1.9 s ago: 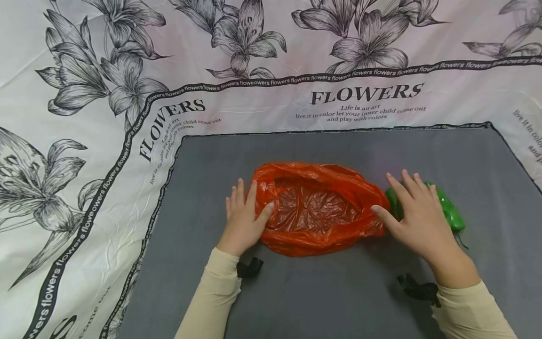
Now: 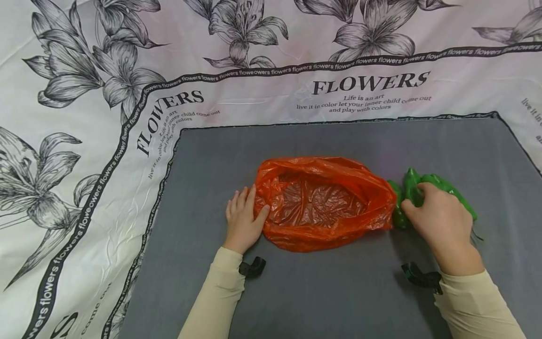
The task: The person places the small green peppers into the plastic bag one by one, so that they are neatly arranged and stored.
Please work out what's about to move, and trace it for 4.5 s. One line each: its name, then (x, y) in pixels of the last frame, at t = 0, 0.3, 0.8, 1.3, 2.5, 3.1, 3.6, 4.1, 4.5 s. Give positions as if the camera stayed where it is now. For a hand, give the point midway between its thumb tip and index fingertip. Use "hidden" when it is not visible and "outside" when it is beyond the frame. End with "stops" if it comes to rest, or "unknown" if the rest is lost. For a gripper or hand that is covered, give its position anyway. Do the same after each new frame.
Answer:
small green pepper: (413, 193) (412, 193) (412, 191) (391, 186) (314, 185) (292, 192) (287, 197) stops
right hand: (415, 194) (413, 194) (411, 188) (389, 180) (315, 176) (291, 189) (288, 196) (286, 192) (285, 190)

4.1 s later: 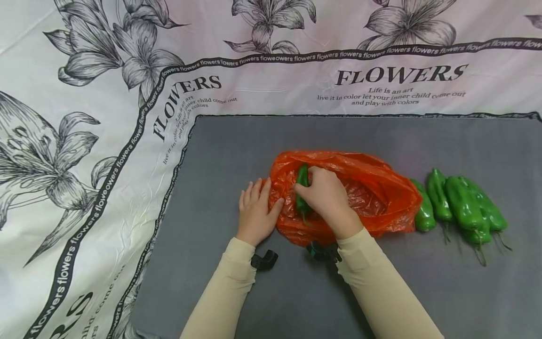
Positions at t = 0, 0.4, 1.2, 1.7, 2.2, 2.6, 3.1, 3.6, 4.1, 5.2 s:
right hand: (303, 187) (302, 185) (300, 181) (304, 179) (308, 182) (318, 183) (332, 184) (348, 188) (376, 188) (426, 184)

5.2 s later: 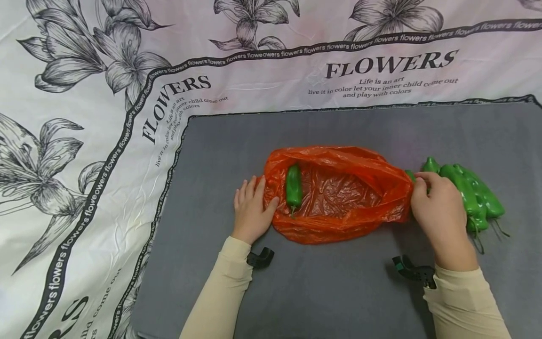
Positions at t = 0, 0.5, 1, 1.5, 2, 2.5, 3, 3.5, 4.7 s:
small green pepper: (416, 195) (418, 188) (415, 190) (412, 190) (416, 189) (425, 185) (427, 181) (413, 179) (354, 177)
right hand: (418, 175) (418, 180) (413, 184) (415, 189) (419, 187) (430, 184) (434, 182) (424, 175) (363, 174)

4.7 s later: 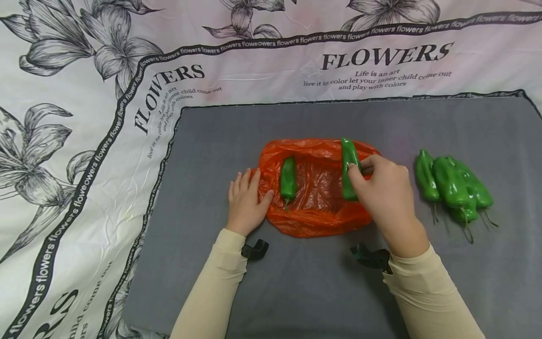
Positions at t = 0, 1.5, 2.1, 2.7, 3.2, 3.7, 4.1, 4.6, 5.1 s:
small green pepper: (350, 170) (308, 183) stops
right hand: (358, 167) (315, 179) (314, 175) (314, 176) (311, 175) (316, 175) (318, 174) (338, 174) (357, 175)

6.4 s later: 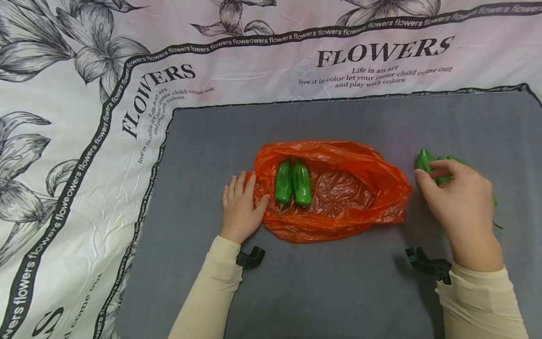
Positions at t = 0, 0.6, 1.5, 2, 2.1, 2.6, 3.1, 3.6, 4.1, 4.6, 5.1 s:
small green pepper: (449, 184) (449, 184) (452, 175) (457, 170) (452, 170) (442, 171) (438, 172) (426, 173) (411, 176) (387, 177) (361, 176)
right hand: (426, 168) (450, 174) (457, 171) (462, 167) (458, 168) (450, 168) (454, 166) (443, 167) (425, 168) (398, 173) (372, 171)

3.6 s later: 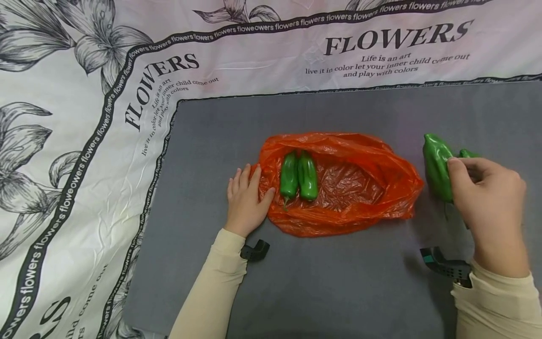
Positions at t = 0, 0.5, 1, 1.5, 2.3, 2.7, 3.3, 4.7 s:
small green pepper: (440, 168) (425, 170) (400, 171) (372, 169) (336, 167) (330, 184) (329, 176) (328, 178)
right hand: (458, 161) (438, 163) (409, 167) (381, 165) (343, 163) (336, 178) (335, 170) (335, 176)

